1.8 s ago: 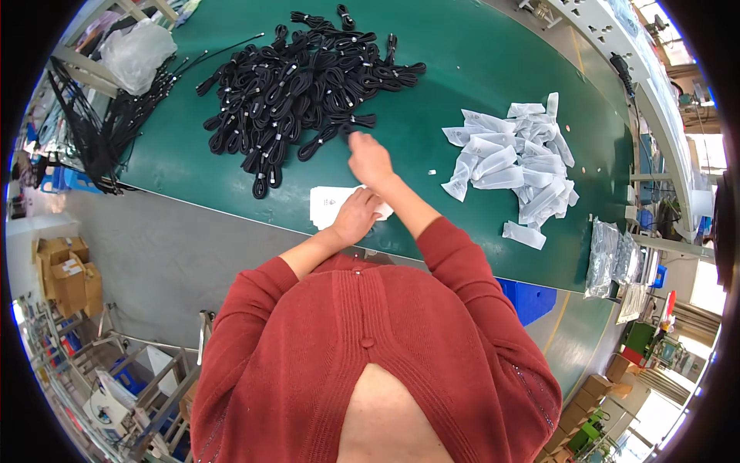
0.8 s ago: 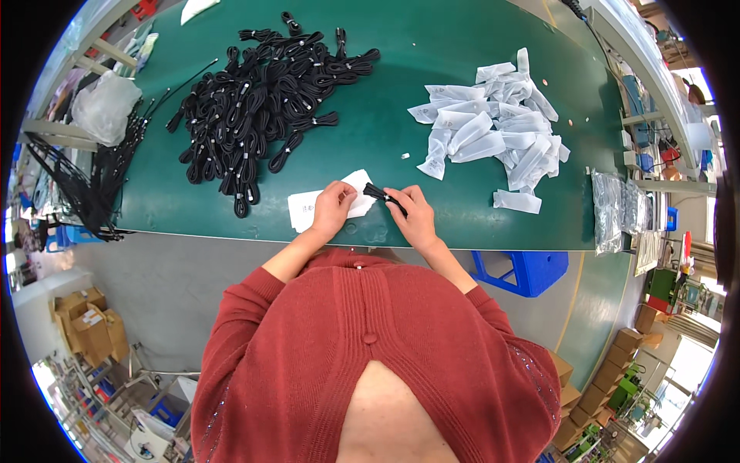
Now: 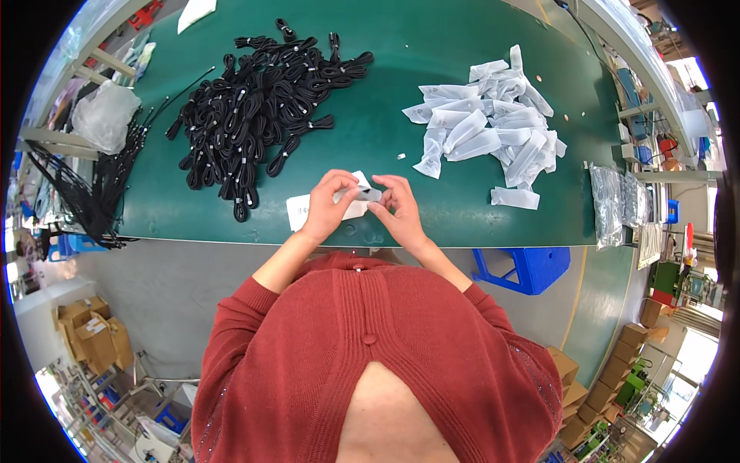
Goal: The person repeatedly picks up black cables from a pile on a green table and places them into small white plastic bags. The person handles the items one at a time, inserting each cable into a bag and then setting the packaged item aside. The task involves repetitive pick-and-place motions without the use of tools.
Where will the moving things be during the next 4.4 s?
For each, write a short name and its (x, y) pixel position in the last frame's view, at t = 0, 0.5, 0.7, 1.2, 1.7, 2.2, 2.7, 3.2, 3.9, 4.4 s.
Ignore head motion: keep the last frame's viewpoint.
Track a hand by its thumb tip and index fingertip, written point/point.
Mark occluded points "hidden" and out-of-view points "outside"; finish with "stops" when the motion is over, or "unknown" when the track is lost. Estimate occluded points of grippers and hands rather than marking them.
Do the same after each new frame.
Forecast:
coiled black cable: (313, 124) (313, 124) (312, 124) (367, 157) (382, 207) (377, 214) (371, 218) (370, 168) hidden hidden
coiled black cable: (283, 156) (283, 156) (283, 156) (283, 156) (283, 156) (283, 156) (283, 156) (283, 156) (279, 159) (363, 160)
small white plastic bag: (353, 197) (414, 166) (436, 155) stops
small white plastic bag: hidden hidden hidden hidden (324, 204) (322, 203) (329, 201) (366, 176) (475, 153) (475, 153)
left hand: (357, 192)/(354, 189) (350, 199)/(347, 189) (354, 202)/(352, 197) (349, 200)/(346, 196) (351, 200)/(349, 198) (347, 196)/(346, 193) (355, 207)/(355, 203) (361, 160)/(366, 159) (356, 211)/(354, 199) (347, 202)/(344, 200)
right hand: (371, 204)/(374, 182) (416, 129)/(419, 114) (327, 139)/(321, 120) (377, 166)/(379, 165) (389, 216)/(390, 210) (386, 220)/(385, 215) (373, 224)/(375, 213) (373, 179)/(376, 168) (298, 164)/(285, 152) (375, 171)/(375, 168)

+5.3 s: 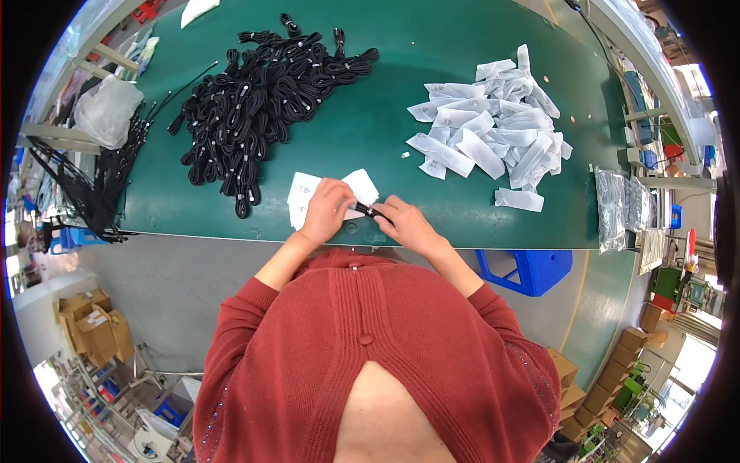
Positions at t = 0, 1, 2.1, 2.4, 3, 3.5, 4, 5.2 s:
coiled black cable: hidden hidden hidden hidden hidden hidden (396, 151) (368, 186)
small white plastic bag: (320, 194) (318, 190) (330, 193) (354, 186) hidden hidden hidden hidden
left hand: (348, 201)/(348, 197) (341, 198)/(338, 196) (349, 196)/(346, 194) (362, 182)/(361, 183) (310, 216)/(308, 211) (268, 201)/(252, 180) (322, 197)/(322, 186) (352, 204)/(351, 193)
right hand: (378, 219)/(376, 209) (383, 209)/(380, 203) (365, 210)/(363, 195) (373, 184)/(373, 172) (263, 166)/(242, 162) (303, 145)/(287, 132) (389, 161)/(398, 153) (365, 195)/(367, 185)

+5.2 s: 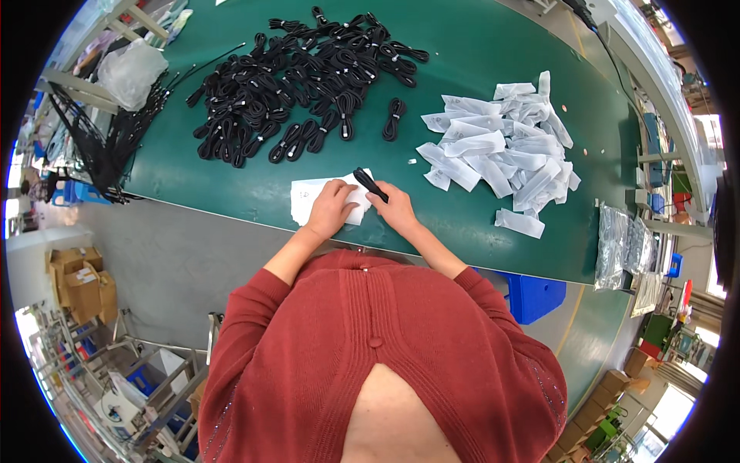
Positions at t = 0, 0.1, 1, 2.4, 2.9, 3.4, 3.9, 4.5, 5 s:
coiled black cable: (371, 186) (377, 188) (378, 214) hidden hidden hidden hidden hidden hidden
coiled black cable: (393, 119) (393, 119) (393, 119) (393, 119) (404, 126) (387, 178) (376, 200) (370, 209) (371, 170)
small white plastic bag: (321, 197) (322, 198) (332, 200) (481, 148) hidden hidden hidden hidden hidden
small white plastic bag: hidden hidden hidden hidden hidden (320, 201) (318, 202) (330, 191) (358, 196)
left hand: (353, 202)/(354, 191) (356, 202)/(356, 194) (353, 203)/(355, 201) (350, 217)/(358, 187) (352, 209)/(353, 193) (353, 200)/(350, 195) (349, 196)/(346, 194) (352, 201)/(351, 197) (361, 172)/(361, 171)
right hand: (367, 195)/(370, 186) (372, 197)/(377, 188) (379, 212)/(374, 212) (505, 152)/(515, 144) (389, 141)/(398, 130) (391, 186)/(395, 176) (383, 208)/(382, 195) (376, 202)/(374, 201) (372, 191)/(385, 160)

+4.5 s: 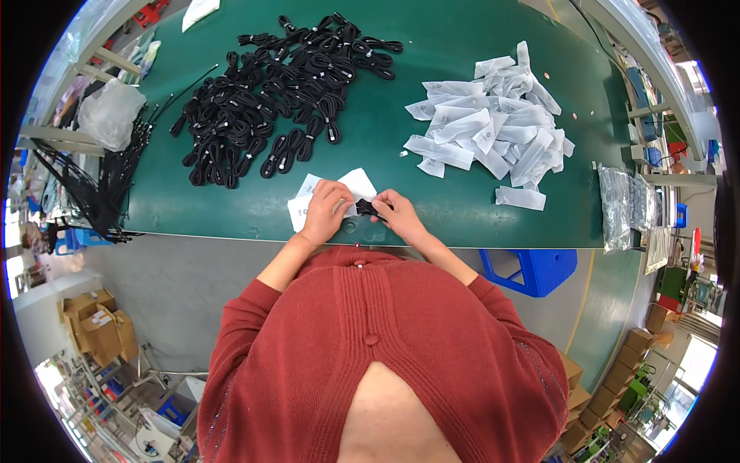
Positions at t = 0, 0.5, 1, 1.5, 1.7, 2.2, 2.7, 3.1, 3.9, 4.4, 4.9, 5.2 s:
coiled black cable: (369, 208) (363, 170) (352, 176) hidden hidden hidden hidden hidden hidden hidden hidden hidden
coiled black cable: (331, 122) (331, 122) (331, 122) (331, 122) (331, 122) (356, 133) (381, 191) (373, 205) hidden hidden hidden hidden
coiled black cable: (309, 141) (309, 141) (309, 141) (309, 141) (309, 141) (309, 141) (309, 141) (309, 141) (309, 141) (307, 144) (366, 151) (373, 195)
small white plastic bag: (326, 197) (354, 198) (349, 196) (462, 112) (489, 103) (489, 103) (489, 103) (489, 103) (489, 103) hidden hidden hidden
small white plastic bag: hidden hidden hidden hidden hidden hidden (319, 206) (320, 204) (382, 168) (471, 142) stops
left hand: (349, 204)/(348, 200) (353, 174)/(353, 173) (345, 159)/(357, 156) (342, 189)/(338, 182) (353, 204)/(350, 192) (352, 200)/(349, 198) (352, 199)/(349, 197) (347, 196)/(345, 194) (366, 168)/(365, 163) (357, 199)/(355, 192) (351, 195)/(348, 193) (348, 193)/(344, 192)
right hand: (373, 200)/(372, 199) (367, 190)/(375, 158) (359, 186)/(356, 176) (492, 132)/(495, 127) (397, 125)/(394, 111) (366, 145)/(369, 135) (386, 200)/(386, 187) (382, 211)/(378, 200) (394, 159)/(398, 159) (325, 145)/(307, 133) (375, 161)/(377, 159) (385, 205)/(389, 198)

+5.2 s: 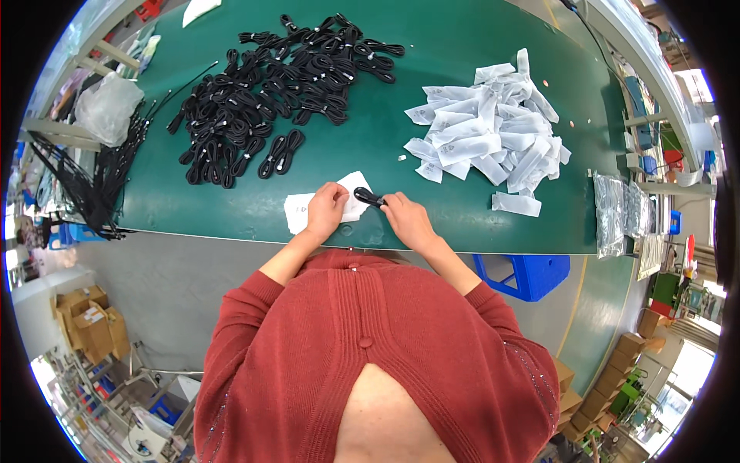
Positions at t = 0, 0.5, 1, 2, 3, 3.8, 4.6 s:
coiled black cable: (371, 198) (371, 212) (363, 183) hidden hidden hidden hidden
coiled black cable: (289, 152) (289, 152) (289, 152) (289, 152) (383, 201) (372, 203) (371, 174)
small white plastic bag: (316, 208) (324, 201) (354, 188) (453, 161) stops
small white plastic bag: hidden hidden hidden hidden (318, 205) (324, 183) (367, 195)
left hand: (345, 195)/(342, 194) (348, 200)/(346, 198) (350, 180)/(350, 182) (356, 210)/(355, 198) (351, 199)/(348, 197) (354, 197)/(353, 193) (363, 165)/(368, 166)
right hand: (383, 208)/(387, 202) (376, 214)/(376, 214) (369, 201)/(371, 177) (364, 144)/(356, 127) (389, 214)/(388, 197) (374, 215)/(372, 201) (371, 179)/(374, 171)

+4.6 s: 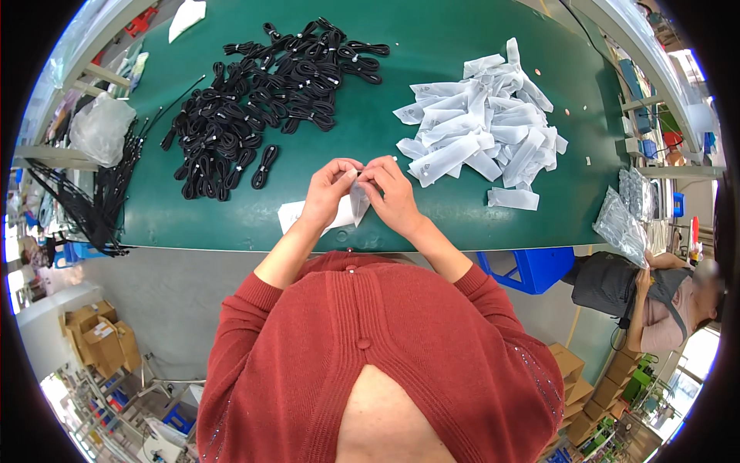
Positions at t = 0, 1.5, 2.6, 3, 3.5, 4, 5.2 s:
coiled black cable: (265, 167) (374, 201) hidden hidden hidden hidden hidden
coiled black cable: hidden hidden hidden hidden (336, 131) (382, 171) (365, 214)
small white plastic bag: (358, 200) (455, 141) (455, 141) hidden hidden hidden hidden
small white plastic bag: hidden (307, 214) (355, 192) (444, 116) stops
small white plastic bag: hidden hidden hidden hidden (309, 216) (309, 215) (318, 195)
left hand: (352, 171)/(357, 171) (340, 204)/(335, 202) (358, 182)/(356, 180) (346, 210)/(343, 198) (346, 203)/(343, 201) (347, 212)/(345, 207) (344, 210)/(342, 207)
right hand: (361, 184)/(363, 177) (384, 212)/(383, 198) (373, 186)/(374, 175) (405, 121)/(407, 106) (346, 149)/(350, 137) (386, 173)/(373, 158) (366, 219)/(365, 210)

